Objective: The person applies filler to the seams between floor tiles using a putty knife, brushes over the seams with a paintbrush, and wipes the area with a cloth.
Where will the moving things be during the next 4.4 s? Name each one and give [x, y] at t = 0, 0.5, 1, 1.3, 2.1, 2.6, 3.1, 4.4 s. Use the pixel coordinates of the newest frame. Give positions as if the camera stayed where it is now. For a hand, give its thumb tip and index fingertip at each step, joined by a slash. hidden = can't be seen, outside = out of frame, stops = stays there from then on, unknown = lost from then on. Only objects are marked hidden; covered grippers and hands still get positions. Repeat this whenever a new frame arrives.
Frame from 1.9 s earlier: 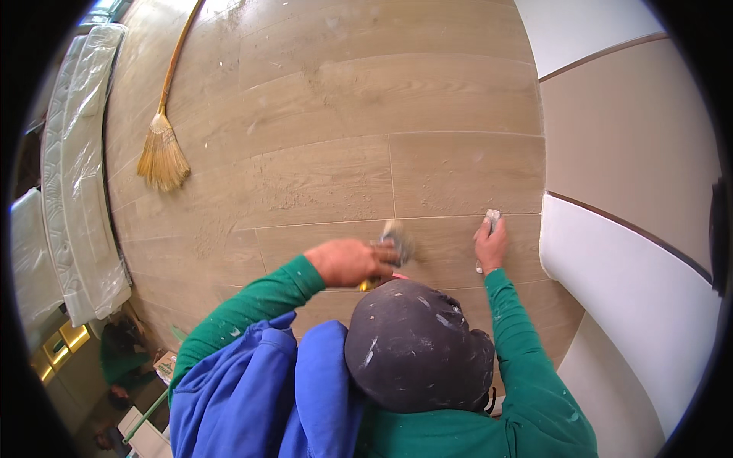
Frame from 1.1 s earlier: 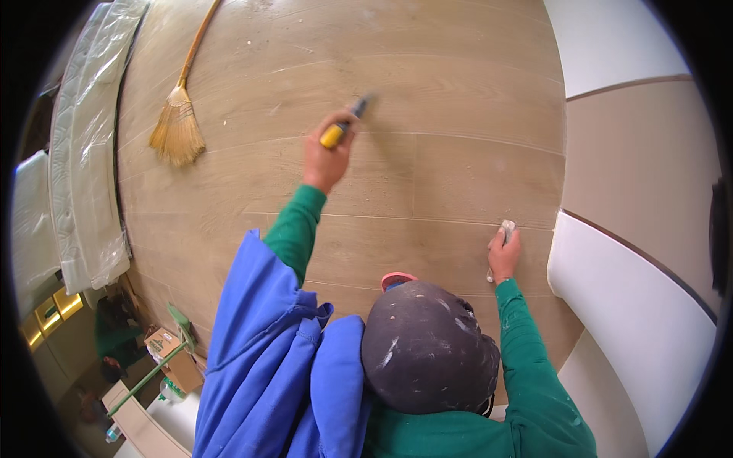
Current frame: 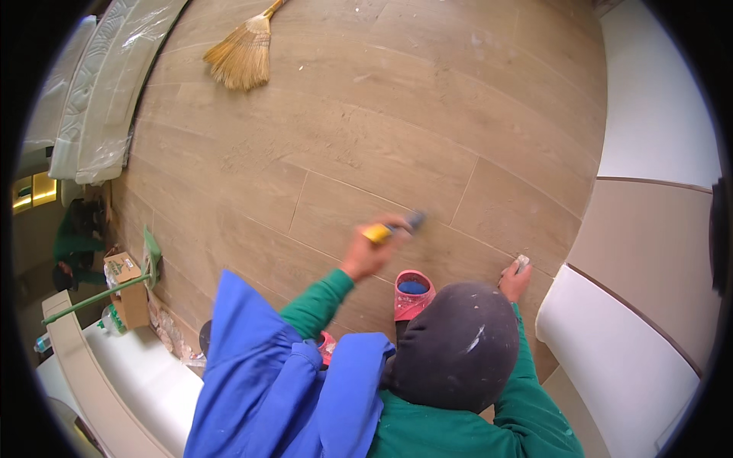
paintbrush with yellow-tipped handle: [399, 227] [336, 130] [358, 142] [446, 122] [472, 200] [516, 251] [447, 183] [520, 153]
small putty knife: [517, 273] [514, 275] hidden hidden hidden [456, 255] stops
left hand: [398, 227]/[399, 222] [347, 134]/[344, 130] [356, 154]/[354, 147] [450, 134]/[438, 118] [264, 182]/[265, 167] [184, 232]/[184, 230] [175, 236]/[177, 238] [169, 320]/[172, 320]
right hand: [515, 261]/[515, 262] [514, 263]/[514, 265] [473, 257]/[478, 251] [461, 207]/[486, 177] [470, 209]/[487, 198] [517, 260]/[530, 252] [455, 199]/[465, 182] [512, 156]/[519, 142]

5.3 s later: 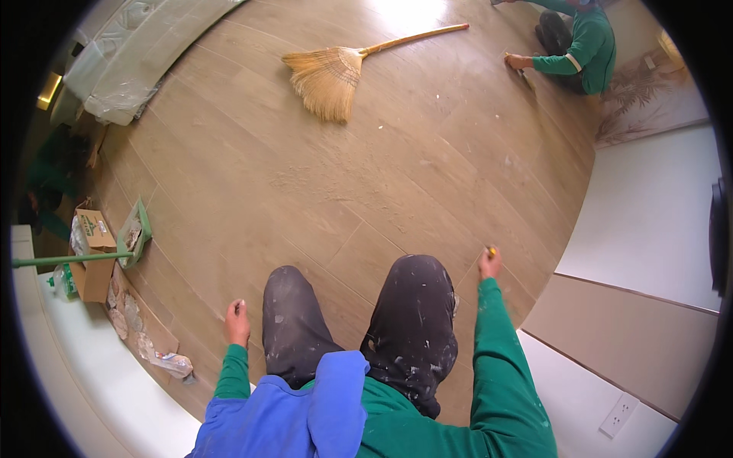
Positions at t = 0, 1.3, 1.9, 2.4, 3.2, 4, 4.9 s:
paintbrush with yellow-tipped handle: [490, 251] [469, 267] [440, 225] [538, 257] [538, 282] [483, 284] [359, 227]
left hand: [243, 302]/[241, 300] [304, 269]/[292, 249] [215, 384]/[246, 367] outside outside [332, 295]/[318, 272] unknown
right hand: [480, 250]/[483, 246] [454, 258]/[459, 253] [438, 236]/[431, 227] [537, 269]/[538, 256] [529, 277]/[532, 270] [476, 281]/[482, 277] [361, 236]/[362, 229]

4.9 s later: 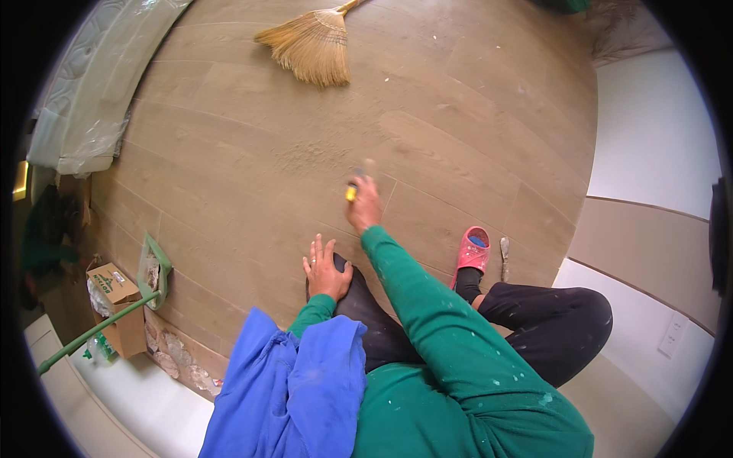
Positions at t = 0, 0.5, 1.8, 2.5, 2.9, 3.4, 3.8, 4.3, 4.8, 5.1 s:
paintbrush with yellow-tipped handle: [357, 181] [370, 197] [423, 201] [382, 219] [310, 197] [278, 206] [267, 179] [327, 145] [333, 193] [334, 202]
small putty knife: [505, 258] [505, 258] [505, 258] [505, 258] [505, 258] [505, 258] [505, 258] [513, 247] [558, 232] [565, 232]
right hand: [364, 190]/[362, 183] [372, 206]/[371, 197] [559, 232]/[553, 205] [570, 248]/[562, 223] [578, 249]/[572, 227] [590, 246]/[587, 220] [565, 249]/[565, 236] [501, 254]/[507, 252] [557, 232]/[556, 232] [568, 236]/[568, 238]

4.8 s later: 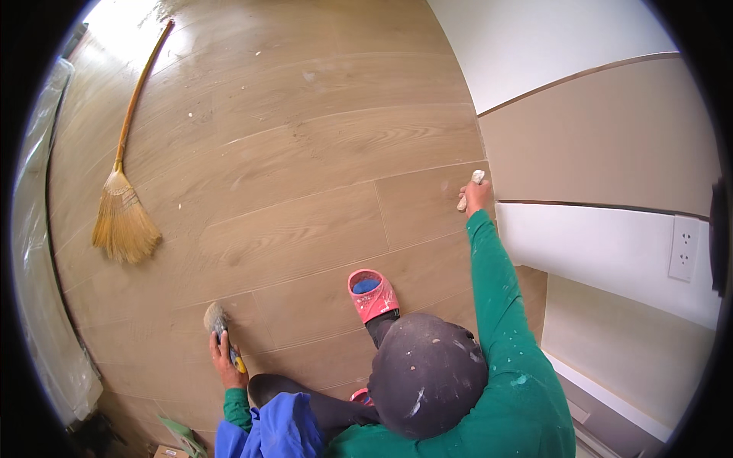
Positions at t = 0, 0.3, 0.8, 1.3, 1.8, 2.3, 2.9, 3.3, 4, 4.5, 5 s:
paintbrush with yellow-tipped handle: [222, 333] [231, 335] [231, 335] [230, 335] [229, 334] [229, 359] [238, 355] [235, 351] [242, 344] stops
small putty knife: [471, 189] [483, 177] [484, 175] [456, 181] [369, 197] [424, 191] [484, 176] [441, 179] [285, 210] [260, 203] [222, 201]
right hand: [474, 182]/[474, 181] [493, 172]/[495, 172] [485, 171]/[484, 170] [451, 176]/[452, 175] [375, 189]/[380, 190] [428, 180]/[426, 181] [488, 172]/[488, 173] [440, 171]/[438, 172] [283, 204]/[287, 203] [266, 197]/[260, 191] [218, 209]/[214, 209]

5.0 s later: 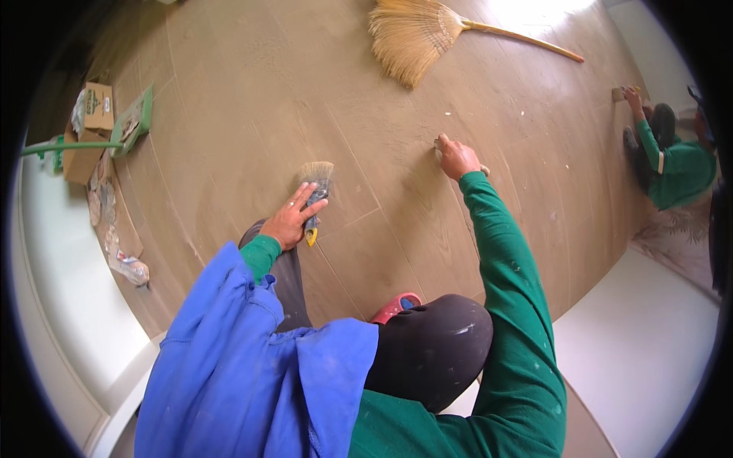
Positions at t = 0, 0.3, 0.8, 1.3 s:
paintbrush with yellow-tipped handle: [314, 199] [315, 196] [314, 194] [349, 208]
small putty knife: [458, 158] [459, 167] [483, 253] [493, 299]
left hand: [309, 219]/[325, 202] [308, 217]/[327, 198] [314, 214]/[324, 197] [347, 222]/[354, 204]
right hand: [447, 151]/[443, 143] [447, 161]/[445, 155] [475, 247]/[474, 241] [491, 296]/[494, 293]

